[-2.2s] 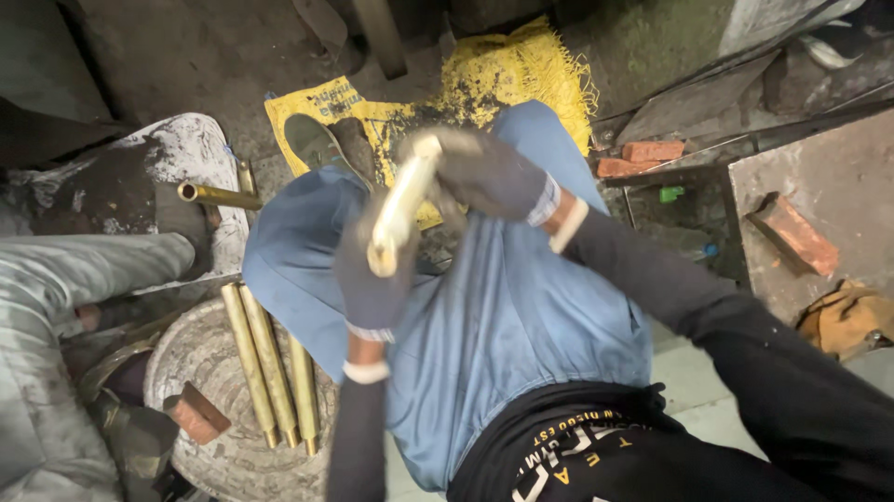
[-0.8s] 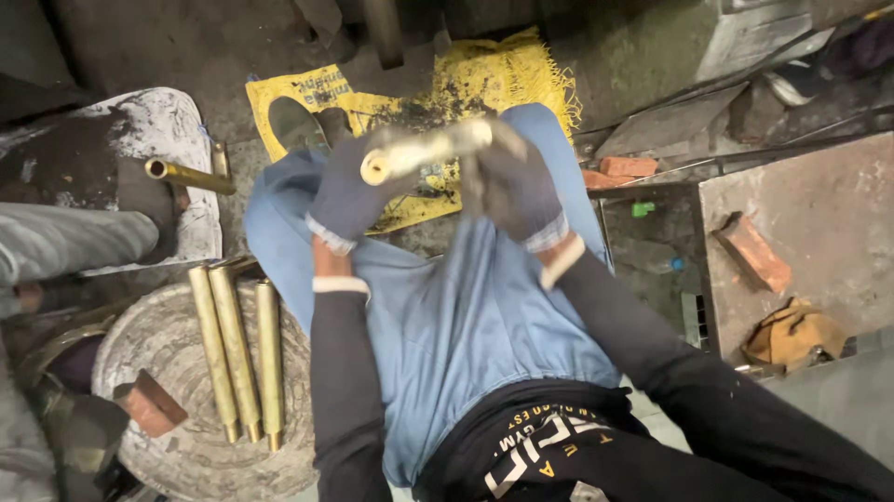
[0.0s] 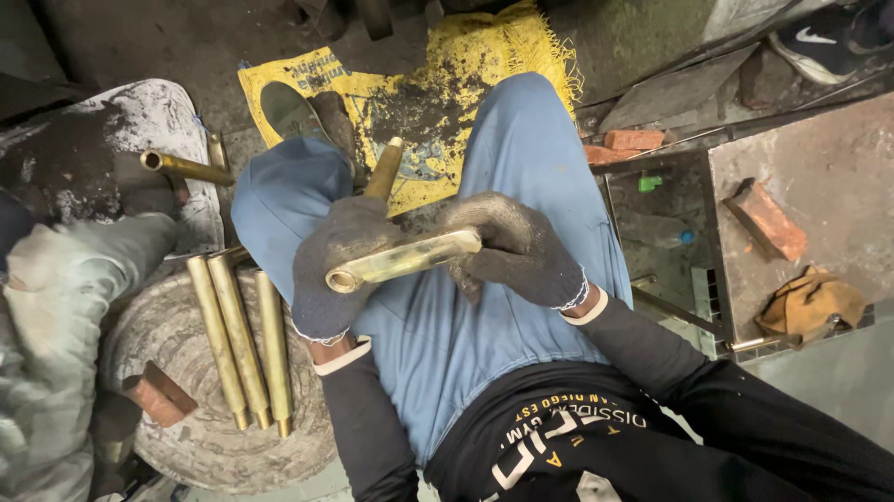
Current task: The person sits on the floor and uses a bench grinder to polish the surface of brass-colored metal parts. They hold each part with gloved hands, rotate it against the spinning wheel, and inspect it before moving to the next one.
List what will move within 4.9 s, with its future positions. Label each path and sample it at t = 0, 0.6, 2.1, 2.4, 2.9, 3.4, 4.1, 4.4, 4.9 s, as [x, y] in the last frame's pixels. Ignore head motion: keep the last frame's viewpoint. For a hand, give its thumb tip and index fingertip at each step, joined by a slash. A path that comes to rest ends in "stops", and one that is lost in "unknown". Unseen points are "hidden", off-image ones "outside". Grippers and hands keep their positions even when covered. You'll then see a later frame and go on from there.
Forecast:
brass faucet body with flat spout: [402, 257] [395, 204] [402, 133] [399, 135] [396, 136] [413, 218] [417, 170] [413, 122] [400, 105]
left hand: [399, 250]/[401, 235] [411, 233]/[378, 209] [310, 64]/[367, 73] [315, 66]/[370, 75] [312, 74]/[363, 87] [266, 254]/[375, 160] [304, 136]/[403, 107] [306, 88]/[320, 87] [114, 122]/[112, 126]
right hand: [467, 261]/[449, 229] [429, 247]/[416, 192] [365, 117]/[368, 113] [359, 119]/[364, 113] [357, 128]/[359, 126] [436, 294]/[422, 268] [430, 248]/[422, 224] [382, 148]/[387, 144] [364, 121]/[373, 118]

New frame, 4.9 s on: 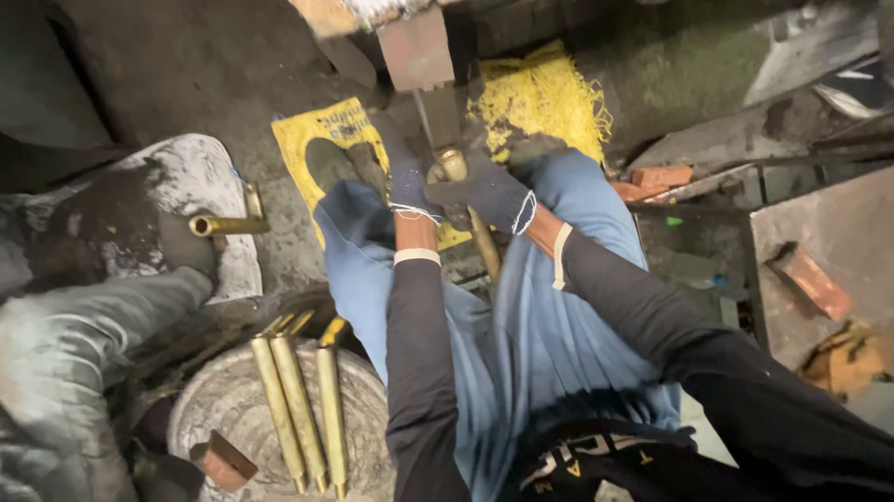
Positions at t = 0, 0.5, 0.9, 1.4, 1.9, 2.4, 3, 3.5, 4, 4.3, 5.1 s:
brass faucet body with flat spout: [454, 170] [449, 183] [435, 180] [492, 322] [523, 343] [533, 320] [490, 246] [455, 153] [449, 148] [440, 146] [450, 149]
left hand: [190, 199]/[186, 200] [190, 187]/[190, 193] [308, 145]/[330, 148] [369, 375]/[419, 314] [441, 394]/[453, 347] [469, 381]/[469, 332] [437, 280]/[464, 266] [427, 167]/[432, 177] [422, 154]/[429, 166] [387, 149]/[402, 155] [217, 224]/[224, 232]
right hand: [430, 199]/[436, 193] [422, 204]/[429, 197] [419, 206]/[426, 201] [530, 337]/[516, 316] [544, 359]/[531, 329] [546, 299]/[536, 283] [501, 250]/[500, 202] [453, 160]/[453, 143] [448, 160]/[446, 143] [440, 159]/[455, 134] [443, 155]/[463, 132]

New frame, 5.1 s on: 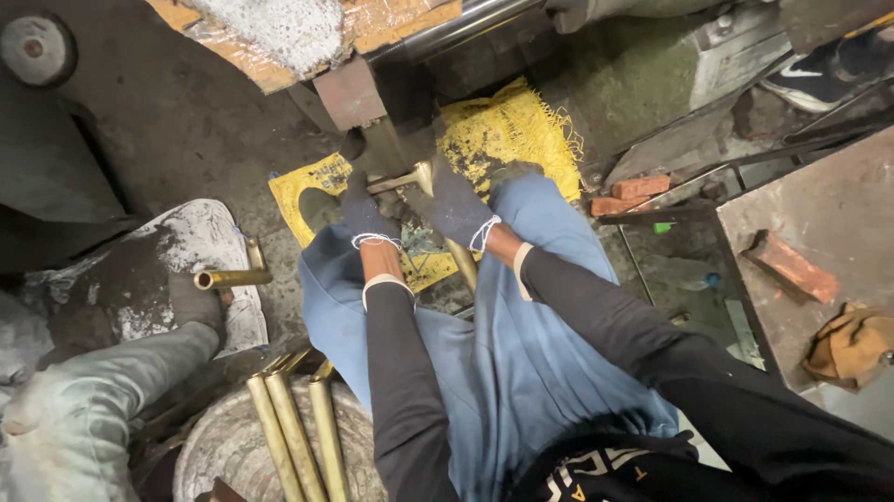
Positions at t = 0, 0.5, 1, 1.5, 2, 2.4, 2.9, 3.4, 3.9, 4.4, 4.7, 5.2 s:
brass faucet body with flat spout: [423, 185] [433, 197] [457, 227] [493, 382] [559, 300] [508, 375] [422, 211] [412, 194] [405, 189] [428, 266] [472, 387] [506, 418]
left hand: [216, 275]/[222, 282] [219, 268]/[225, 272] [333, 208]/[356, 210] [411, 346]/[450, 321] [494, 376]/[472, 324] [469, 332]/[461, 328] [427, 215]/[418, 195] [422, 196]/[404, 187] [416, 198]/[390, 197] [421, 274]/[405, 254] [467, 354]/[454, 349] [500, 383]/[493, 372]
right hand: [409, 191]/[428, 169] [410, 187]/[437, 173] [441, 248]/[444, 222] [495, 445]/[491, 390] [521, 399]/[534, 328] [574, 435]/[538, 328] [450, 199]/[451, 196] [449, 151]/[450, 167] [446, 135]/[443, 158] [478, 263]/[478, 252] [513, 438]/[522, 387] [545, 477]/[558, 418]

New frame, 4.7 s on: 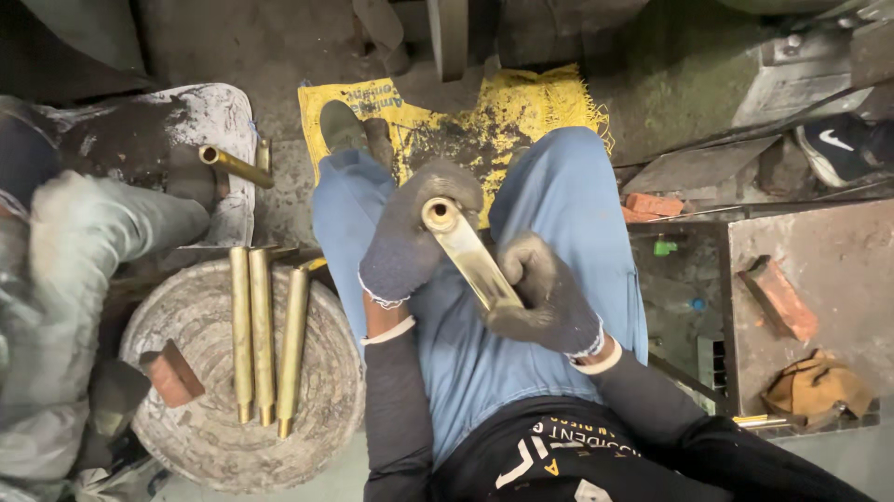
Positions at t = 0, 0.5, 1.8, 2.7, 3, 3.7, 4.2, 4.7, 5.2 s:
brass faucet body with flat spout: [471, 255] [494, 288] [206, 294] [235, 287] [229, 296] [229, 319] [225, 301] [215, 275] [219, 243]
brass tube part: [242, 335] [242, 335] [242, 335] [242, 335] [242, 335] [244, 324] [242, 303] [240, 277] [241, 240]
brass tube part: [263, 335] [263, 335] [263, 335] [263, 335] [263, 335] [262, 326] [259, 304] [252, 282] [257, 245]
brass tube part: [292, 350] [292, 350] [292, 350] [292, 350] [292, 350] [281, 330] [275, 304] [267, 286] [273, 247]
left hand: [477, 220]/[469, 204] [499, 252]/[499, 232] [228, 308]/[201, 312] [232, 298]/[222, 294] [256, 291]/[215, 294] [299, 271]/[277, 266] [282, 239]/[207, 247] [313, 214]/[246, 202] [281, 251]/[203, 257]
right hand: [493, 316]/[512, 277] [513, 353]/[538, 308] [480, 227]/[462, 229] [497, 221]/[481, 226] [502, 222]/[485, 226] [498, 219]/[481, 225] [516, 210]/[496, 213] [435, 263]/[434, 243] [465, 254]/[462, 233]

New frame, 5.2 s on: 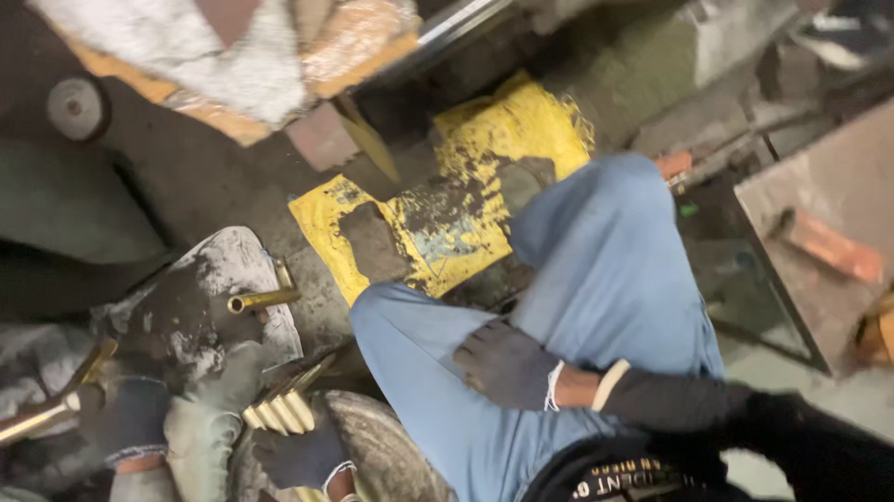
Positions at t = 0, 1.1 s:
left hand: [314, 402]/[251, 441] [90, 364]/[80, 376]
right hand: [470, 382]/[461, 361] [459, 317]/[465, 311]

